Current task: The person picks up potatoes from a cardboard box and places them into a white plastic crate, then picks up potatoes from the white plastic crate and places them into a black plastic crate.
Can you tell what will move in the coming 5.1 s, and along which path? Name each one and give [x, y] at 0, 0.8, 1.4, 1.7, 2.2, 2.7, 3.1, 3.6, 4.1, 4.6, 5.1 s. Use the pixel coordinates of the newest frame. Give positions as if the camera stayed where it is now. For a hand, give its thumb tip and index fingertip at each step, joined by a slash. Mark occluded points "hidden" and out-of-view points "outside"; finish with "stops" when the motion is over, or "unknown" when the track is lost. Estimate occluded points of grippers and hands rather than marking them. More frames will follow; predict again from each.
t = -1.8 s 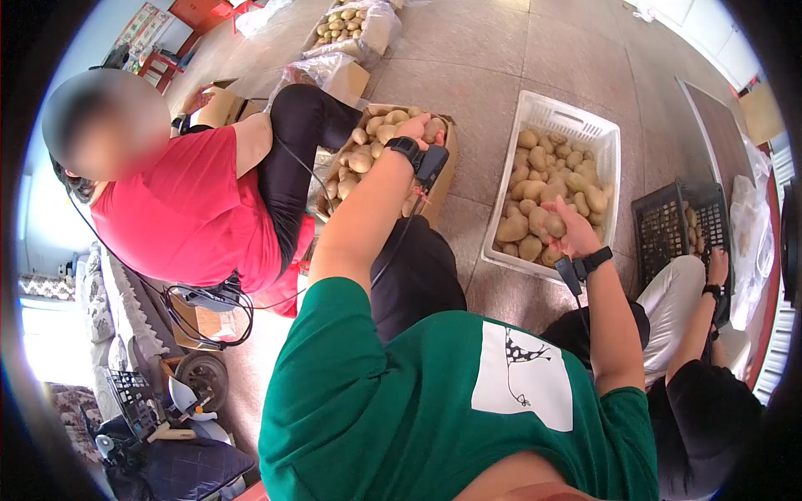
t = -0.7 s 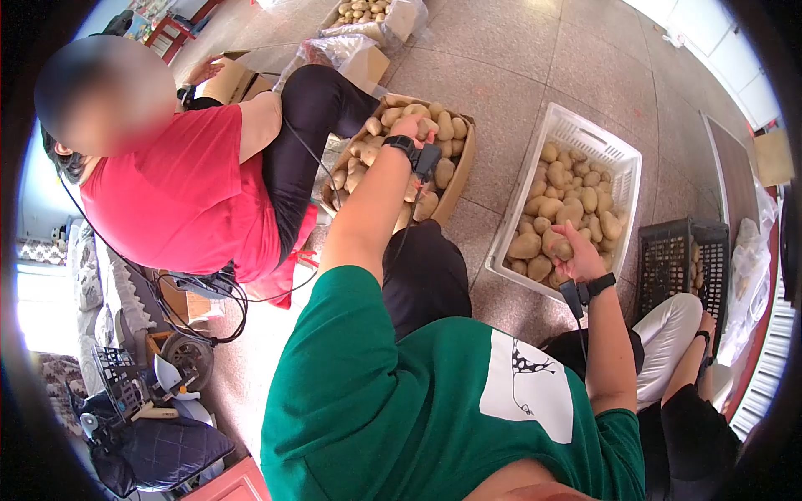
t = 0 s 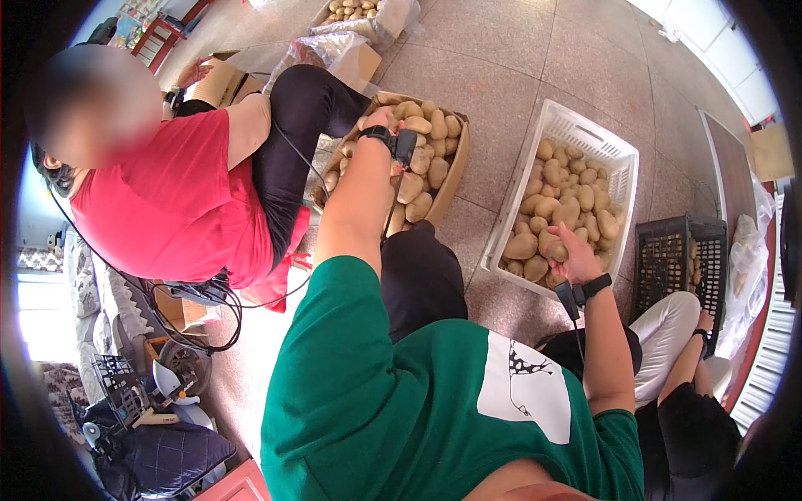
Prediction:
small tan potato: [556, 252] [554, 251] [562, 243] [561, 243] [560, 242] [561, 240] [566, 242] [567, 243] [550, 235] hidden hidden
left hand: [388, 107]/[390, 111] [402, 125]/[406, 128] [389, 120]/[393, 123] [384, 121]/[388, 123] [383, 124]/[388, 123] [439, 113]/[449, 116] [536, 169]/[539, 174] [535, 208]/[532, 210] [552, 221]/[553, 224] [536, 229]/[552, 216] [554, 212]/[555, 211]
right hand: [565, 225]/[549, 230] [561, 226]/[549, 231] [552, 245]/[552, 237] [552, 244]/[552, 237] [550, 243]/[550, 238] [552, 241]/[552, 237] [556, 245]/[557, 236] [558, 248]/[559, 235] [549, 246]/[545, 229] [546, 246]/[542, 230] unknown

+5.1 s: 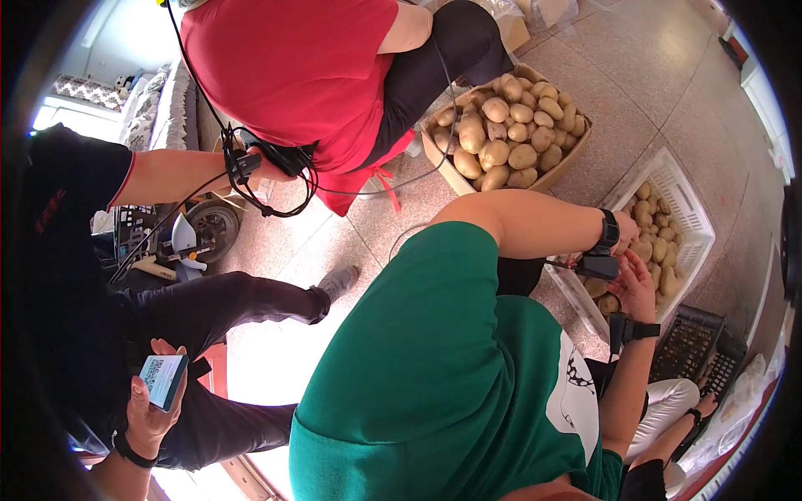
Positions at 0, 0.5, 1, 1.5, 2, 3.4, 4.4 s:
left hand: [635, 243]/[635, 244] [638, 241]/[633, 246] [636, 241]/[634, 245] [636, 242]/[635, 245] [633, 244]/[636, 245] [617, 247]/[636, 247] [635, 220]/[632, 218]

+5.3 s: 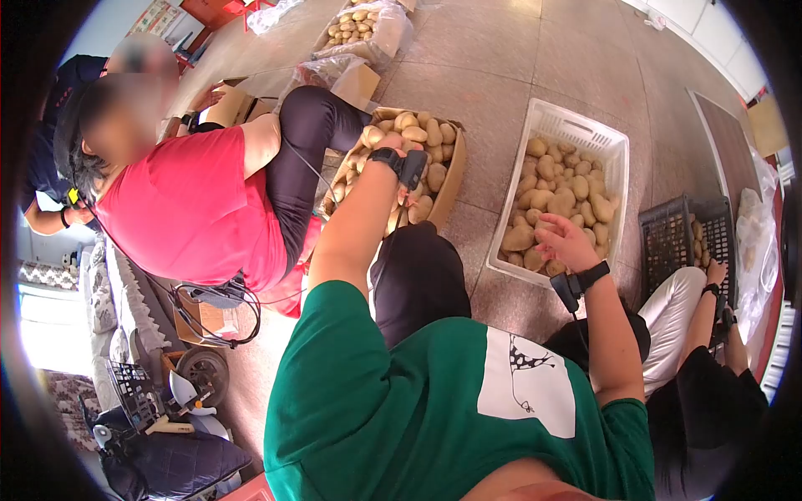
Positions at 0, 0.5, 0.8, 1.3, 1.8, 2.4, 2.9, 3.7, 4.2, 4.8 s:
left hand: [408, 139]/[412, 143] [398, 142]/[401, 143] [397, 141]/[402, 142] [390, 133]/[401, 135] [385, 130]/[394, 130] [467, 124]/[470, 127] [504, 172]/[507, 176] [502, 170]/[500, 173] stops

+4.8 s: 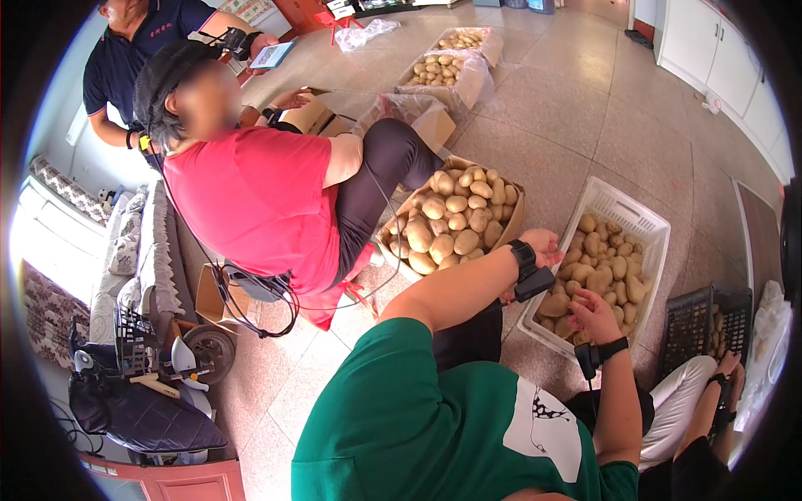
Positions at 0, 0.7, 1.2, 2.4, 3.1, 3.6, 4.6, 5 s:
large oval potato: hidden hidden hidden hidden hidden [616, 315] [606, 301] [589, 293]
left hand: [556, 237]/[555, 239] [554, 236]/[555, 237] [556, 236]/[556, 237] [555, 235]/[554, 237] [558, 235]/[557, 236] [553, 235]/[554, 238] [563, 246]/[562, 248] [577, 269]/[576, 273]
right hand: [576, 304]/[576, 293] [576, 304]/[577, 293] [576, 304]/[577, 292] [575, 305]/[576, 293] [604, 299]/[615, 283] [603, 321]/[617, 305] [598, 305]/[609, 292] [584, 296]/[595, 280]

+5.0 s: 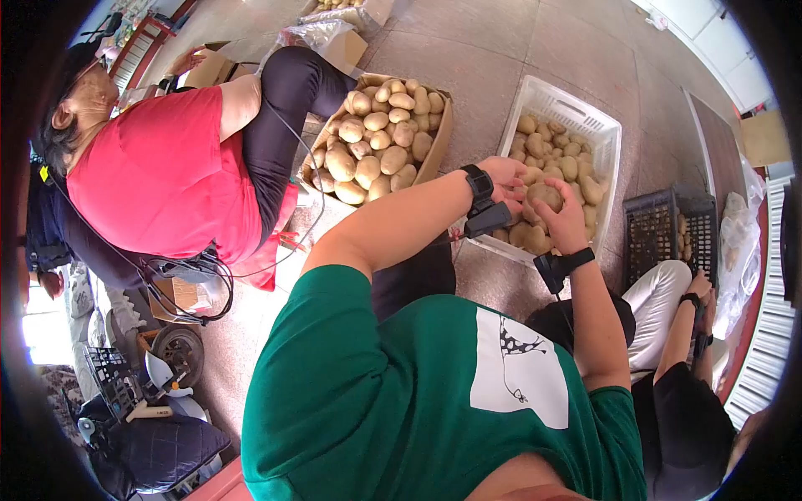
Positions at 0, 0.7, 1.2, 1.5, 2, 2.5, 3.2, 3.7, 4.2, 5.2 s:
large oval potato: [544, 198] [524, 189] [516, 182] [516, 181] [520, 183] [517, 180] [470, 116] [410, 110] [395, 105] hidden
left hand: [525, 172]/[524, 177] [531, 168]/[536, 177] [532, 164]/[532, 172] [531, 165]/[532, 172] [532, 167]/[533, 175] [531, 164]/[531, 172] [473, 95]/[475, 109] [407, 100]/[408, 105] [388, 105]/[390, 109] [389, 110]/[383, 105]
right hand: [538, 202]/[548, 183] [530, 210]/[537, 179] [527, 210]/[530, 179] [528, 210]/[529, 181] [531, 216]/[533, 187] [528, 212]/[531, 184] [533, 214]/[538, 185] [531, 215]/[534, 190] [531, 216]/[534, 191] unknown

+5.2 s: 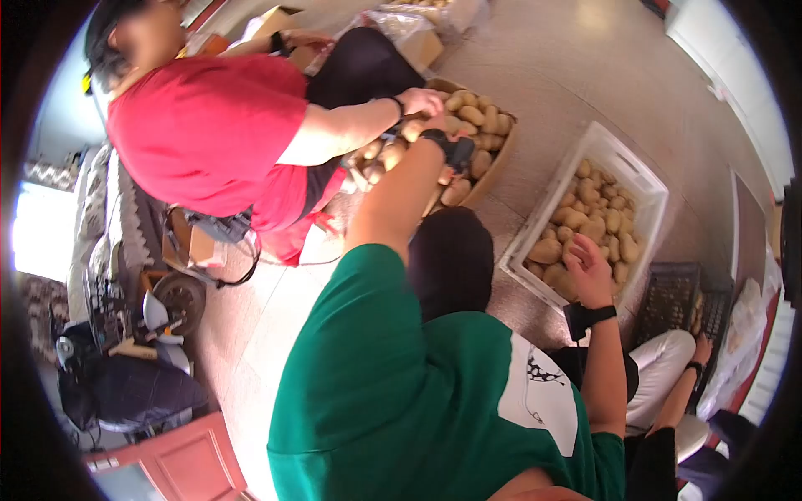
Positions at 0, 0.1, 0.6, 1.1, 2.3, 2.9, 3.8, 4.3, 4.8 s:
left hand: [459, 122]/[454, 115] [461, 121]/[452, 112] [461, 115]/[465, 118] [460, 112]/[466, 117] [472, 106]/[477, 115] [544, 125]/[547, 133] [577, 173]/[577, 182] [585, 200]/[584, 206] [579, 207]/[578, 210]

